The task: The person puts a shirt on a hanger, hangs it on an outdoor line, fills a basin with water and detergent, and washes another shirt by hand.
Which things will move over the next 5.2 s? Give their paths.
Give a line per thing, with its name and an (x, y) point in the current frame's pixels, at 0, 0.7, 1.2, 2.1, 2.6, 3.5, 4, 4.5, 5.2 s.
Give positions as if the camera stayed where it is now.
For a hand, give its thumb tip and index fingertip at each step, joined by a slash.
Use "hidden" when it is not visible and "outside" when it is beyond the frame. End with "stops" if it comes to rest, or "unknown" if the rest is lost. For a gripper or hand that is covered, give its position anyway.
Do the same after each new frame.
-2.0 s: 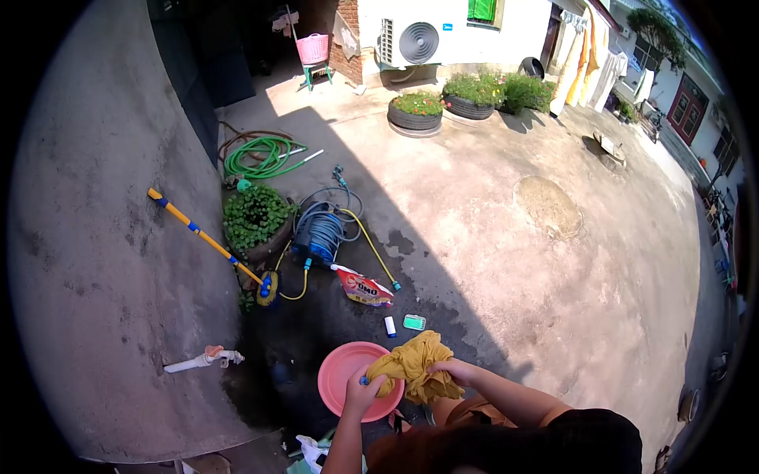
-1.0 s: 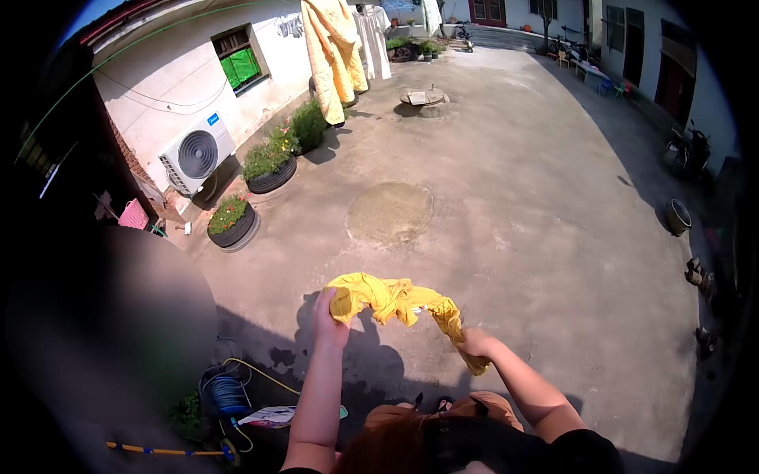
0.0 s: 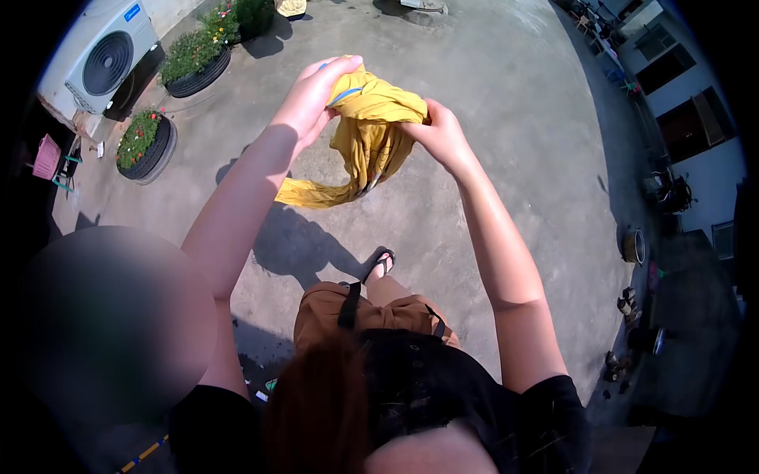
yellow T-shirt with bear print: (368, 136) (442, 2) outside outside outside outside outside outside outside
left hand: (355, 56)/(363, 68) outside outside outside outside outside outside outside outside
right hand: (400, 121)/(404, 109) outside/(480, 2) outside outside outside outside outside outside outside

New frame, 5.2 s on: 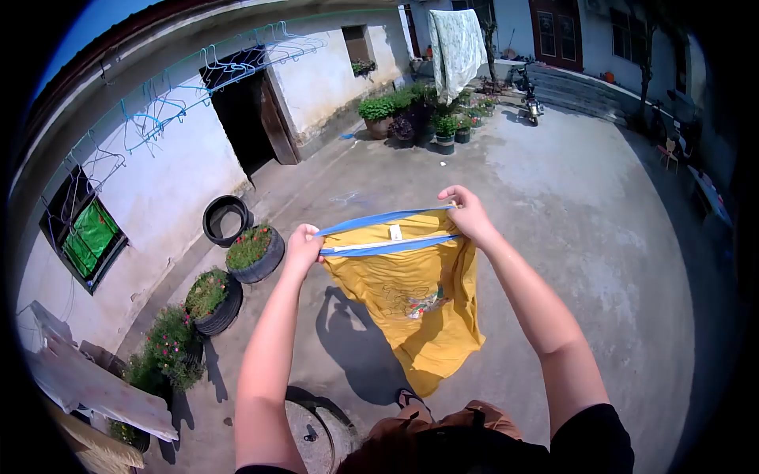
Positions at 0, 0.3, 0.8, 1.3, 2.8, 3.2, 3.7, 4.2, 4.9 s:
yellow T-shirt with bear print: (409, 294) (362, 241) (321, 177) (285, 167) (270, 196) (284, 173) (288, 169) (281, 183) (291, 173)
pale blue clothes hanger: (232, 70) (232, 70) (232, 70) (239, 68) (307, 160) (291, 172) (286, 166) (263, 177) (277, 174)
left hand: (318, 235)/(317, 232) (305, 198)/(305, 196) (289, 146)/(287, 143) (262, 142)/(260, 141) (252, 176)/(250, 177) (271, 159)/(266, 159) (271, 151)/(270, 157) (250, 161)/(246, 168) (267, 163)/(268, 169)
right hand: (452, 212)/(442, 198) (399, 182)/(388, 179) (350, 155)/(344, 158) (261, 61)/(260, 61) (341, 162)/(339, 173) (314, 175)/(311, 181) (309, 159)/(299, 169) (312, 178)/(313, 179) (292, 161)/(284, 156)

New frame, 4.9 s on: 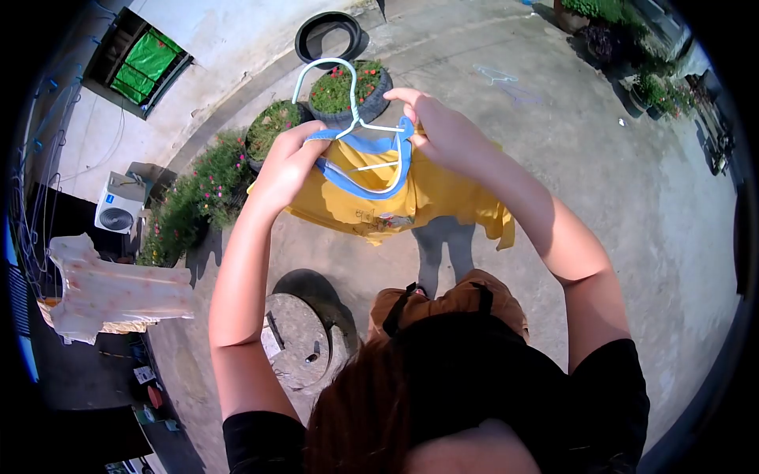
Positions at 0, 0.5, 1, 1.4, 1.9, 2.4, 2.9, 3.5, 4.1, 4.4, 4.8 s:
yellow T-shirt with bear print: (391, 192) (399, 193) (391, 207) (379, 188) (369, 184) (375, 200) (405, 142) outside outside outside (403, 37)
pale blue clothes hanger: (362, 145) (375, 125) (380, 129) (318, 122) (277, 120) (308, 120) outside hidden hidden hidden hidden
left hand: (325, 138)/(329, 147) (292, 176)/(271, 173) (307, 179)/(277, 162) (251, 158)/(232, 176) (225, 165)/(208, 184) (241, 154)/(222, 176) (201, 70)/(175, 51) (206, 124)/(206, 116) (242, 174)/(248, 173) (284, 162)/(286, 155) (349, 89)/(330, 87)
right hand: (413, 133)/(396, 103) (437, 112)/(418, 75) (446, 117)/(419, 81) (437, 103)/(437, 91) (483, 78)/(484, 84) (429, 113)/(434, 91) outside unknown

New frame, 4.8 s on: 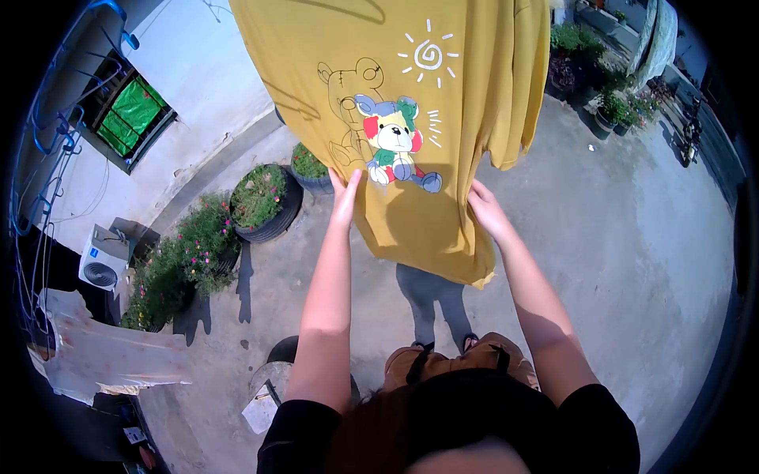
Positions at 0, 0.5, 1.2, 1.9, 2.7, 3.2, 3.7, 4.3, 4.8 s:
yellow T-shirt with bear print: (403, 113) (413, 99) (379, 99) (412, 97) (411, 118) (405, 119) (403, 110) (415, 133) (428, 133)
left hand: (357, 169)/(333, 163) (456, 203)/(453, 190) (417, 209)/(421, 212) (456, 207)/(468, 198) (477, 232)/(495, 228) (473, 218)/(490, 207) (458, 197)/(467, 188) (491, 230)/(498, 205) (488, 215)/(499, 212)
right hand: (462, 190)/(458, 176) (452, 238)/(456, 210) (471, 239)/(477, 233) (493, 271)/(526, 233) (475, 263)/(475, 291) (488, 269)/(466, 272) (491, 259)/(516, 216) (477, 260)/(474, 253) (471, 272)/(461, 265)

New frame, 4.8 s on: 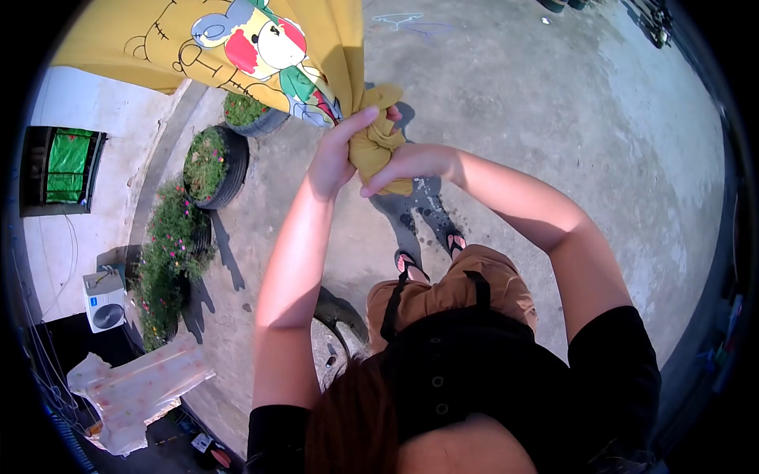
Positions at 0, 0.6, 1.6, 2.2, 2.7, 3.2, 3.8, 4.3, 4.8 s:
yellow T-shirt with bear print: (261, 50) (260, 59) (288, 61) (344, 37) (373, 11) (416, 5) (337, 29) (329, 53) (334, 60)
left hand: (368, 114)/(390, 104) (369, 117)/(375, 120) (324, 156)/(324, 155) (317, 213)/(324, 208) (280, 115)/(248, 105) (321, 96)/(299, 81) (290, 163)/(294, 156) (269, 225)/(272, 216) (265, 238)/(282, 233)
right hand: (372, 192)/(362, 184) (356, 191)/(366, 189) (331, 164)/(336, 123) (413, 109)/(405, 115) (464, 132)/(456, 125) (505, 118)/(497, 121) (514, 94)/(511, 90) (498, 111)/(497, 114) (506, 117)/(500, 120)

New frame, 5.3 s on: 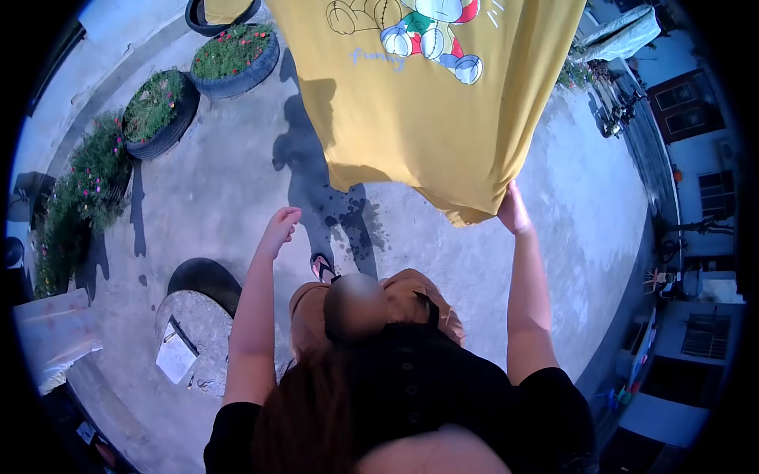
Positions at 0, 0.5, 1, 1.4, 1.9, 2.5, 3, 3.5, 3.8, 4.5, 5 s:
yellow T-shirt with bear print: (421, 65) (441, 146) (352, 215) (284, 97) (284, 97) (284, 97) hidden hidden hidden hidden hidden
left hand: (298, 213)/(299, 211) (412, 267)/(409, 276) (393, 348)/(401, 355) (343, 449)/(349, 452) outside outside outside outside outside unknown
right hand: (514, 179)/(492, 174) (490, 258)/(477, 253) (422, 379)/(412, 368) (386, 447)/(381, 441) outside/(318, 471) outside outside (156, 462)/(159, 461) (129, 464)/(130, 461) (116, 466)/(117, 466) (103, 465)/(104, 464)

